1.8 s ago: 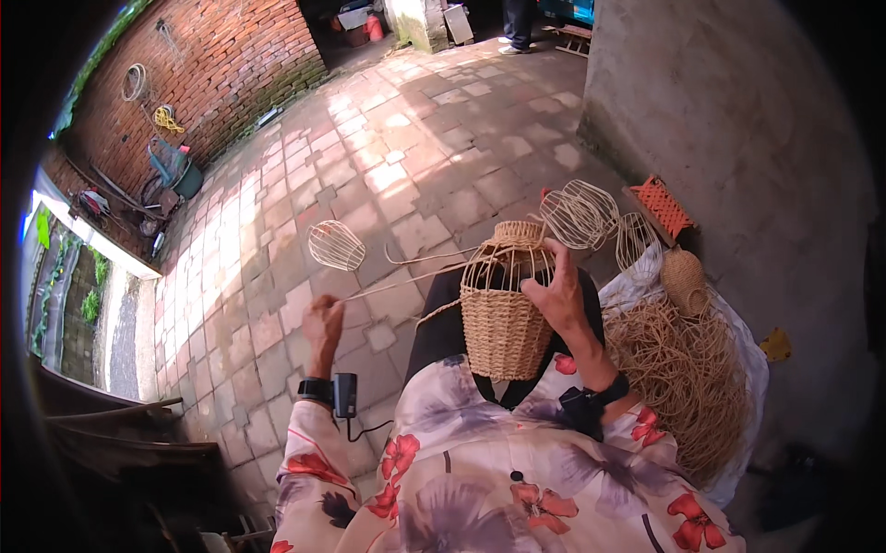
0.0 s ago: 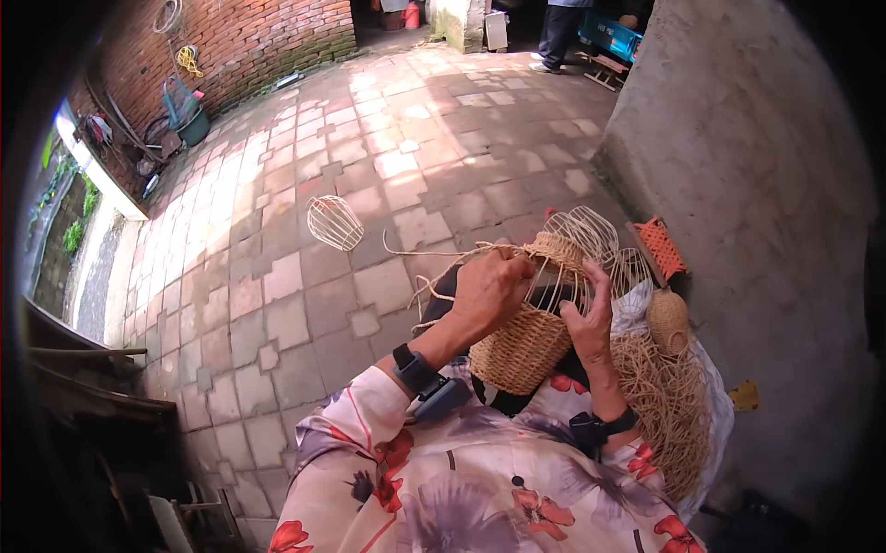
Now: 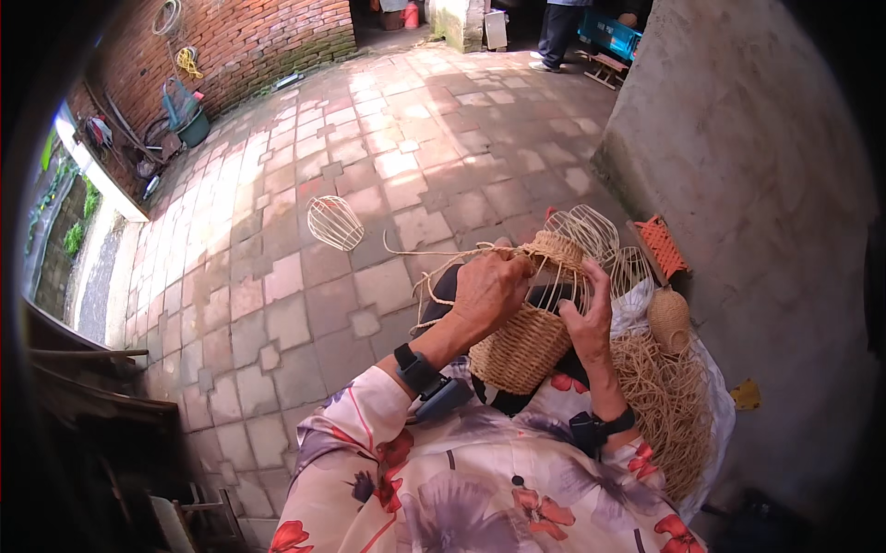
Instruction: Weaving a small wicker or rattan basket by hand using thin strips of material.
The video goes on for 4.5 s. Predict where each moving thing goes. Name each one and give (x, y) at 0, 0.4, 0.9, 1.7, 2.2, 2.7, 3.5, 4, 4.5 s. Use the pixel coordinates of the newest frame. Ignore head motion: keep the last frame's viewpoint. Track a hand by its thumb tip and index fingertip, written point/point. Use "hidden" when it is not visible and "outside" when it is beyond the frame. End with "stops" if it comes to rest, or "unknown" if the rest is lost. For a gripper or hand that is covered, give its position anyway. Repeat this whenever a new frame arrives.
partly woven wicker basket: (530, 318) (528, 317) (524, 317) (510, 312) stops
long rattan weaving strand: (440, 274) (463, 282) (465, 314) (481, 342) (338, 281) (530, 364) (412, 293) (409, 318) (407, 342)
left hand: (527, 280)/(524, 276) (496, 259)/(496, 248) (499, 273)/(498, 266) (500, 289)/(504, 273) (235, 289)/(234, 278) (451, 304)/(451, 296) (474, 301)/(470, 291) (478, 296)/(475, 290) (460, 289)/(452, 293)

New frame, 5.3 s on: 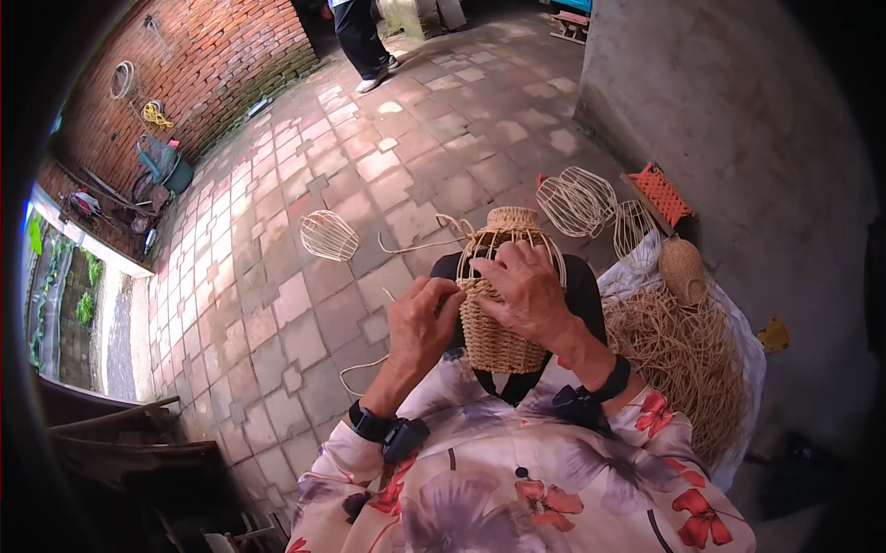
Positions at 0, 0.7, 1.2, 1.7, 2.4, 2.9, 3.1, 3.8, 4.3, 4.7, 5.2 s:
long rattan weaving strand: (371, 364) (373, 359) (374, 361) (375, 360) (375, 362) (376, 360) (377, 362) (384, 357) (407, 307) (405, 304) (400, 302)
left hand: (460, 298)/(454, 289) (474, 286)/(470, 273) (464, 281)/(463, 264) (490, 271)/(497, 264) (503, 278)/(504, 263) (489, 272)/(493, 251) (494, 268)/(496, 253) (492, 283)/(490, 275) (487, 286)/(491, 280) (487, 293)/(489, 287) (488, 293)/(491, 288)
right hand: (490, 288)/(490, 263) (513, 282)/(512, 275) (516, 285)/(514, 275) (520, 285)/(517, 274) (522, 253)/(524, 246) (506, 274)/(512, 269) (509, 270)/(513, 267) (501, 257)/(507, 249) (491, 258)/(490, 252) (493, 256)/(491, 252) (504, 254)/(501, 249)

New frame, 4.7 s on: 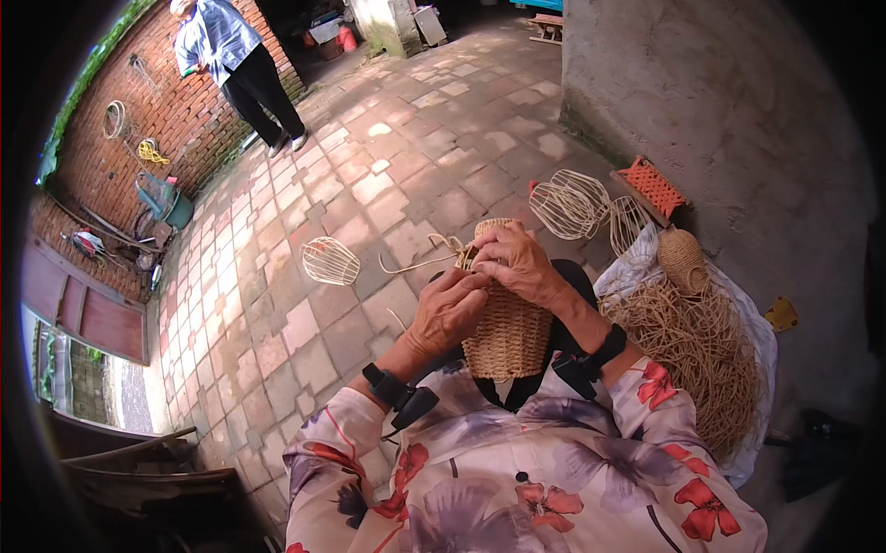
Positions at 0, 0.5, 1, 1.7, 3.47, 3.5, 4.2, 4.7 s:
long rattan weaving strand: (401, 322) (396, 321) (395, 320) (395, 321) (379, 378) stops
left hand: (479, 304)/(479, 299) (480, 304)/(481, 299) (481, 289)/(478, 287) (481, 285)/(478, 280) (492, 279)/(490, 277) (490, 279)/(489, 277) (489, 278)/(490, 275) (492, 287)/(491, 282)
right hand: (481, 268)/(479, 264) (491, 264)/(489, 260) (502, 289)/(506, 284) (494, 290)/(500, 281) (502, 277)/(503, 266) (500, 275)/(500, 265) (503, 284)/(513, 280) (507, 285)/(516, 282)

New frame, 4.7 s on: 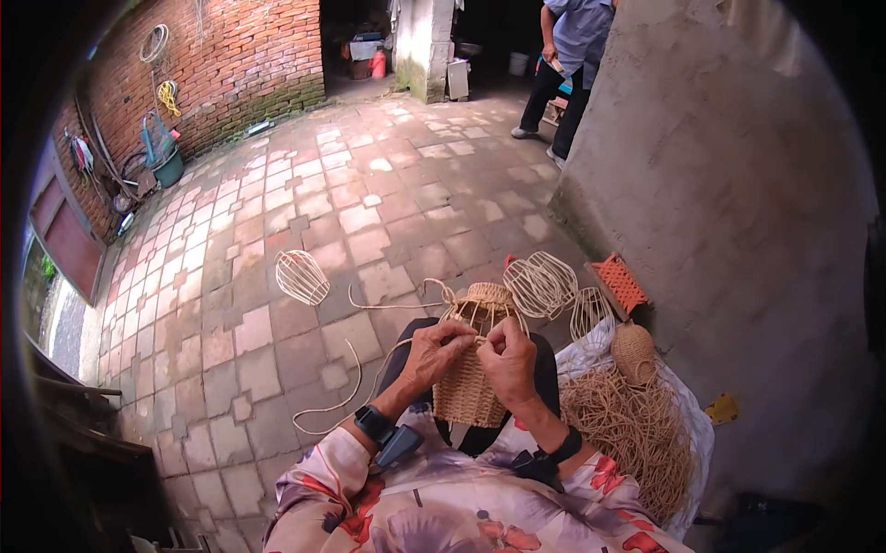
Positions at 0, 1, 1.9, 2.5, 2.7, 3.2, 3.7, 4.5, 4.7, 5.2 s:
long rattan weaving strand: (343, 401) (347, 399) (498, 352) (525, 364) (509, 341) (543, 375) (492, 337) (491, 337) (507, 342) (539, 372)
right hand: (486, 341)/(496, 340) (486, 332)/(493, 331) (517, 351)/(520, 363) (555, 379)/(561, 371) (520, 364)/(521, 350) (588, 396)/(591, 392) (508, 356)/(514, 352) (503, 354)/(507, 348) (523, 357)/(529, 357) (607, 417)/(619, 407)

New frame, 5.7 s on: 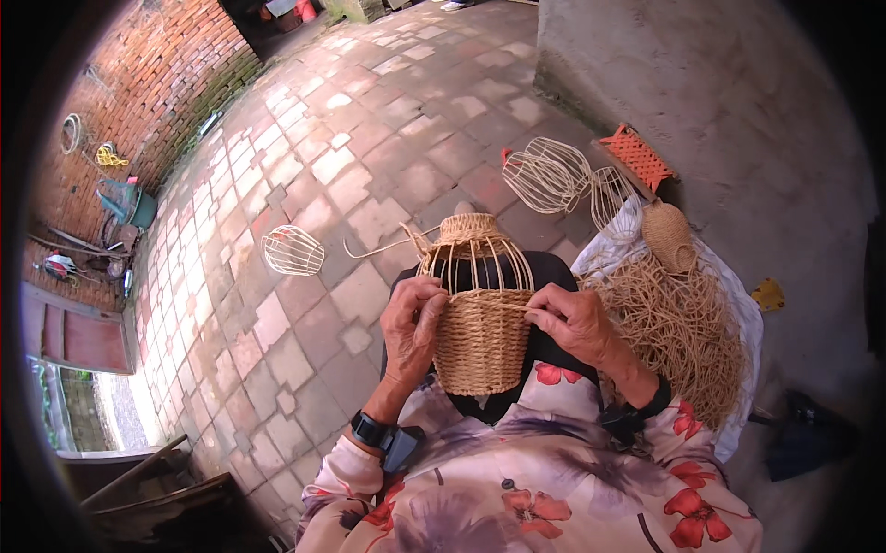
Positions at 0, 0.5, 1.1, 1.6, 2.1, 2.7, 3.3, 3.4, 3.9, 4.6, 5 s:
partly woven wicker basket: (478, 306) (477, 307) (476, 307) (475, 307) (475, 308) (508, 308) (492, 261) (498, 236) (567, 195) (490, 289) (477, 305)
long rattan weaving strand: (512, 304) (516, 293) (515, 300) (532, 308) (548, 326) (552, 379) (528, 363) (519, 333) (347, 189) (381, 337) (381, 337)
short twisted rattan strand: (414, 236) (414, 236) (414, 236) (414, 236) (414, 236) (414, 236) (414, 236) (414, 236) (414, 236) (414, 236) (457, 404)
left hand: (442, 297)/(440, 295) (442, 302)/(440, 301) (443, 307)/(443, 298) (456, 294)/(456, 290) (465, 298)/(468, 297) (489, 332)/(478, 329) (557, 405)/(583, 381) (553, 368)/(568, 331) (207, 261)/(216, 251) (442, 254)/(428, 232) (451, 328)/(453, 313)
right hand: (531, 314)/(536, 308) (550, 291)/(558, 288) (544, 310)/(551, 310) (553, 315)/(558, 319) (637, 377)/(638, 372) (536, 211)/(523, 192) (539, 211)/(537, 210) (551, 189)/(548, 186) (647, 206)/(633, 196) (545, 312)/(552, 289) (519, 354)/(526, 331)

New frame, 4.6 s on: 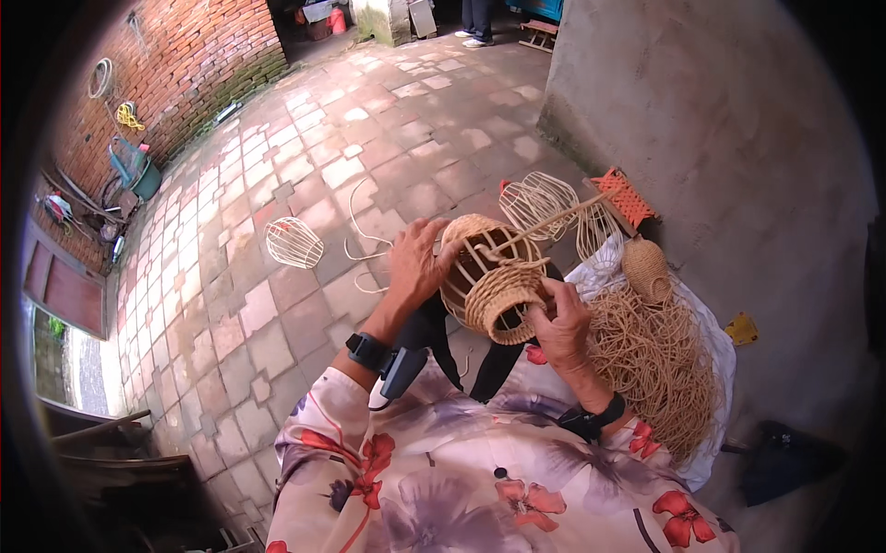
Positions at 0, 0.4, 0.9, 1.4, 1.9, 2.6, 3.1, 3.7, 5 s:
partly woven wicker basket: (491, 276) (479, 288) (477, 300) (477, 302) (477, 304) (478, 308) (478, 299) (474, 299) (470, 301)
short twisted rattan strand: (547, 221) (451, 378) (443, 368) (434, 363) (438, 351) (400, 227) (423, 250) (420, 289) (438, 282)
left hand: (454, 240)/(443, 222) (454, 305)/(456, 294) (474, 321)/(465, 311) (465, 318)/(464, 316) (478, 326)/(469, 324) (478, 338)/(472, 329) (465, 304)/(466, 310) (438, 321)/(441, 315) (443, 304)/(445, 297)
right hand: (537, 302)/(545, 280) (511, 339)/(520, 315) (534, 319)/(533, 314) (470, 320)/(478, 307) (468, 279)/(470, 284) (443, 223)/(440, 215) (500, 302)/(488, 293) (484, 308)/(485, 305) (532, 285)/(528, 278)

